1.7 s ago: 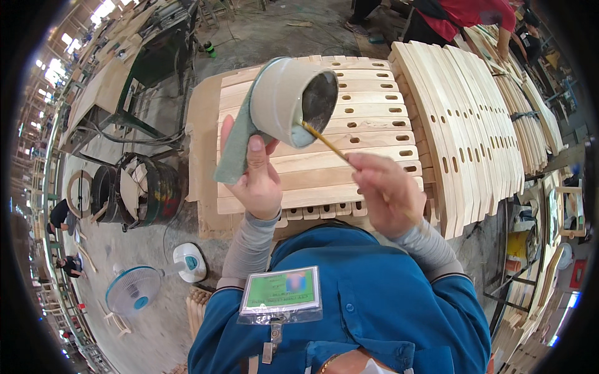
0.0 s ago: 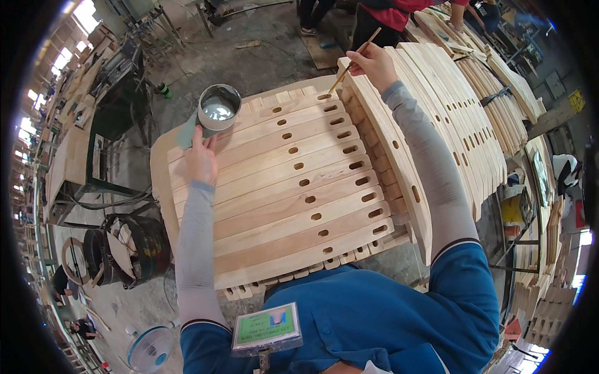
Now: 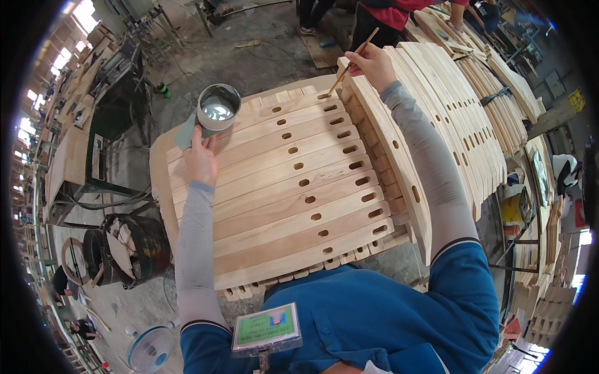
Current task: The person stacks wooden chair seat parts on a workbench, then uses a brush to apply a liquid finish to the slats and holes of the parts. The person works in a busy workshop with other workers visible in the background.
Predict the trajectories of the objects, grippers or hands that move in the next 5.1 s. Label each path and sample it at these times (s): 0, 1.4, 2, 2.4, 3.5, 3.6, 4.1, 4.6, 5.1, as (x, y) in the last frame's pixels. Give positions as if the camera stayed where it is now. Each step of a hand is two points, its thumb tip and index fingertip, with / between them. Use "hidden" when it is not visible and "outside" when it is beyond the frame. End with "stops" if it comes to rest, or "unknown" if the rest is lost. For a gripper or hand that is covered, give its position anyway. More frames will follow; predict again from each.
round beige glue cup: (218, 108) (239, 111) (232, 209) (238, 200) (215, 131) (215, 131) (217, 133) (222, 135) (224, 197)
thin wooden-handled brush: (354, 60) (374, 98) (359, 268) (359, 274) (336, 71) (342, 68) (327, 76) (368, 95) (356, 257)
green sandpaper sheet: (185, 134) (189, 144) (177, 268) (178, 265) (183, 159) (184, 160) (186, 161) (184, 168) (182, 255)
left hand: (196, 127)/(195, 122) (202, 139)/(205, 122) (201, 270)/(173, 244) (201, 265)/(168, 226) (193, 157)/(192, 148) (193, 157)/(193, 147) (195, 156)/(194, 147) (199, 162)/(202, 147) (206, 250)/(185, 230)
right hand: (347, 53)/(352, 57) (375, 93)/(376, 89) (380, 276)/(396, 283) (377, 275)/(393, 276) (329, 72)/(337, 72) (329, 70)/(338, 70) (318, 76)/(330, 75) (374, 91)/(375, 89) (344, 256)/(361, 254)

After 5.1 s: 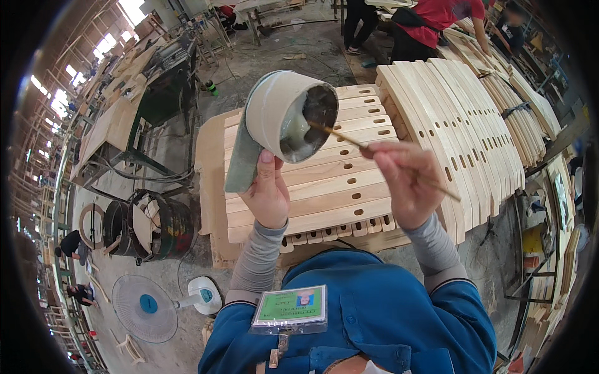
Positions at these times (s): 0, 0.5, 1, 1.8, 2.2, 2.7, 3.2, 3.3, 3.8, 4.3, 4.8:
round beige glue cup: (292, 116) (299, 118) (263, 120) (248, 144) (248, 148) (274, 136) (346, 153) (348, 162) (402, 192) (465, 244) (490, 265)
thin wooden-handled brush: (386, 161) (381, 182) (416, 119) (382, 82) (380, 80) (411, 88) (407, 205) (413, 224) (488, 368) hidden outside
green sandpaper sheet: (242, 159) (241, 160) (229, 165) (218, 177) (219, 180) (237, 163) (294, 158) (298, 163) (359, 184) (440, 232) (476, 252)
left hand: (265, 157)/(253, 138) (264, 161)/(251, 145) (250, 154)/(239, 139) (232, 171)/(226, 158) (232, 173)/(226, 161) (253, 161)/(249, 148) (310, 166)/(313, 151) (315, 170)/(319, 156) (370, 194)/(375, 184) (444, 244)/(448, 232) (478, 262)/(480, 254)
right hand: (377, 162)/(389, 156) (399, 190)/(412, 183) (418, 111)/(418, 112) (374, 81)/(381, 82) (370, 81)/(378, 80) (406, 86)/(406, 86) (398, 204)/(406, 209) (405, 226)/(412, 230) outside/(486, 362) unknown

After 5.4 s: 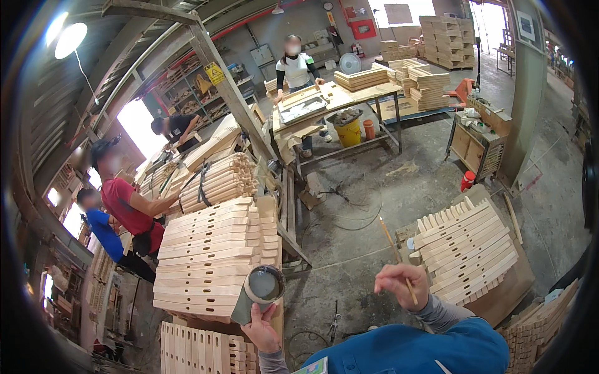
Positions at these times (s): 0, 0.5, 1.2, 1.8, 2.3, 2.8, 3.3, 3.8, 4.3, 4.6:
round beige glue cup: (264, 284) (251, 305) (230, 341) (229, 358) (275, 339) (320, 319) (321, 326) (315, 326) (294, 331) (286, 329)
thin wooden-handled brush: (398, 260) (374, 286) (343, 318) (313, 344) (387, 318) (438, 296) (431, 283) (438, 277) (405, 287) (406, 246)
green sandpaper sheet: (242, 309) (230, 328) (213, 358) outside (254, 360) (293, 344) (298, 352) (293, 354) (273, 359) (269, 354)
left hand: (252, 306)/(248, 299) (239, 325)/(236, 318) (221, 358)/(219, 350) outside/(219, 367) (263, 359)/(259, 350) (306, 342)/(302, 333) (311, 350)/(305, 341) (304, 351)/(297, 342) (285, 355)/(280, 346) (278, 351)/(274, 343)
right hand: (384, 286)/(378, 281) (358, 299)/(352, 295) unknown

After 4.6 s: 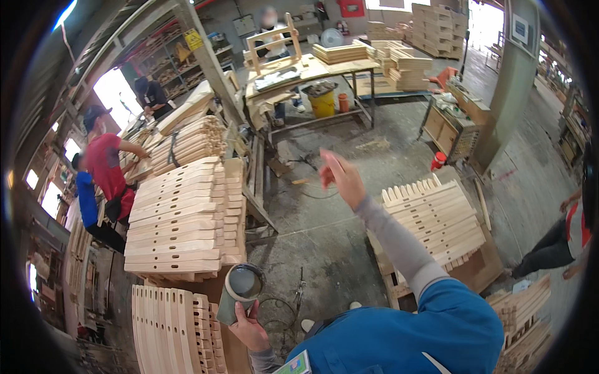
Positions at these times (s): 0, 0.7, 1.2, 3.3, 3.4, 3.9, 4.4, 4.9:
round beige glue cup: (244, 282) (260, 259) (287, 228) (155, 351) (151, 352) (141, 331) (135, 332) (134, 334)
thin wooden-handled brush: (360, 201) (355, 118) (404, 137) hidden hidden (152, 307) (144, 304) (157, 322)
green sandpaper sheet: (227, 308) (239, 285) (261, 252) outside outside (151, 360) (147, 363) (143, 363)
left hand: (236, 305)/(233, 297) (248, 282)/(246, 272) (272, 250)/(274, 242) (167, 373)/(159, 369) (162, 373)/(155, 369) (150, 352)/(144, 347) (147, 355)/(139, 353) (149, 359)/(138, 356)
right hand: (331, 160)/(322, 153) (363, 100)/(368, 74) (412, 119)/(408, 91) (202, 94)/(193, 82) (186, 192)/(174, 186) (152, 310)/(148, 307) (146, 304)/(143, 299) (163, 319)/(157, 316)

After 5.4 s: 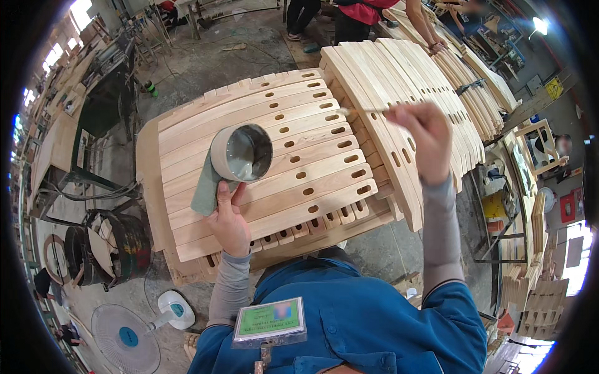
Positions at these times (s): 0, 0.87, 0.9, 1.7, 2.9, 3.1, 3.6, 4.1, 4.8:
round beige glue cup: (241, 153) hidden hidden (244, 161) (271, 148) (232, 150) (239, 155) stops
thin wooden-handled brush: (388, 111) (335, 79) (340, 76) (351, 78) (351, 224) (386, 140) (351, 89) (339, 93) (372, 77)
green sandpaper sheet: (208, 189) hidden hidden (209, 195) (225, 194) (207, 193) (213, 196) stops
right hand: (402, 114)/(401, 114) (328, 80)/(331, 82) (329, 78)/(334, 80) (349, 71)/(353, 72) (362, 229)/(374, 223) (390, 135)/(388, 138) (341, 87)/(347, 89) (337, 87)/(344, 90) (372, 69)/(374, 73)

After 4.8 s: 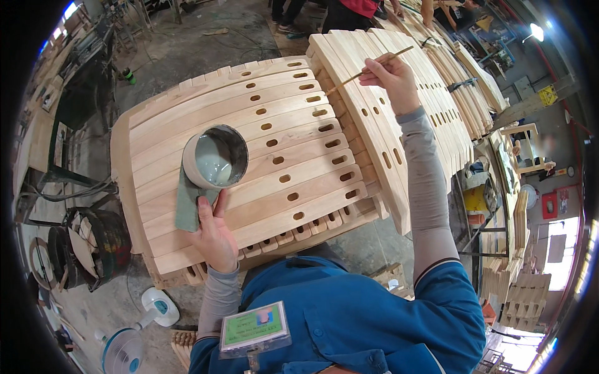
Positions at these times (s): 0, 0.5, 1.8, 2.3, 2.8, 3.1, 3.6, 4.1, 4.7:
round beige glue cup: (215, 158) (213, 159) (251, 160) (243, 162) (248, 159) (212, 159) (217, 163) (218, 163) (208, 164)
thin wooden-handled brush: (368, 71) (326, 71) (372, 205) (337, 258) (342, 256) (396, 112) (369, 91) (349, 96) (390, 104)
green sandpaper sheet: (188, 205) (188, 205) (205, 213) (192, 223) (193, 216) (185, 207) (190, 208) stops
left hand: (201, 201)/(192, 184) (199, 203)/(191, 185) (221, 212)/(210, 186) (208, 220)/(195, 198) (211, 217)/(198, 196) (195, 207)/(187, 188) (199, 208)/(193, 189) (198, 210)/(193, 191) (191, 211)/(190, 192)
right hand: (369, 63)/(369, 67) (321, 66)/(328, 69) (359, 206)/(371, 199) (345, 262)/(355, 264) (354, 261)/(366, 257) (395, 107)/(393, 110) (359, 87)/(361, 91) (338, 94)/(345, 97) (389, 101)/(387, 96)

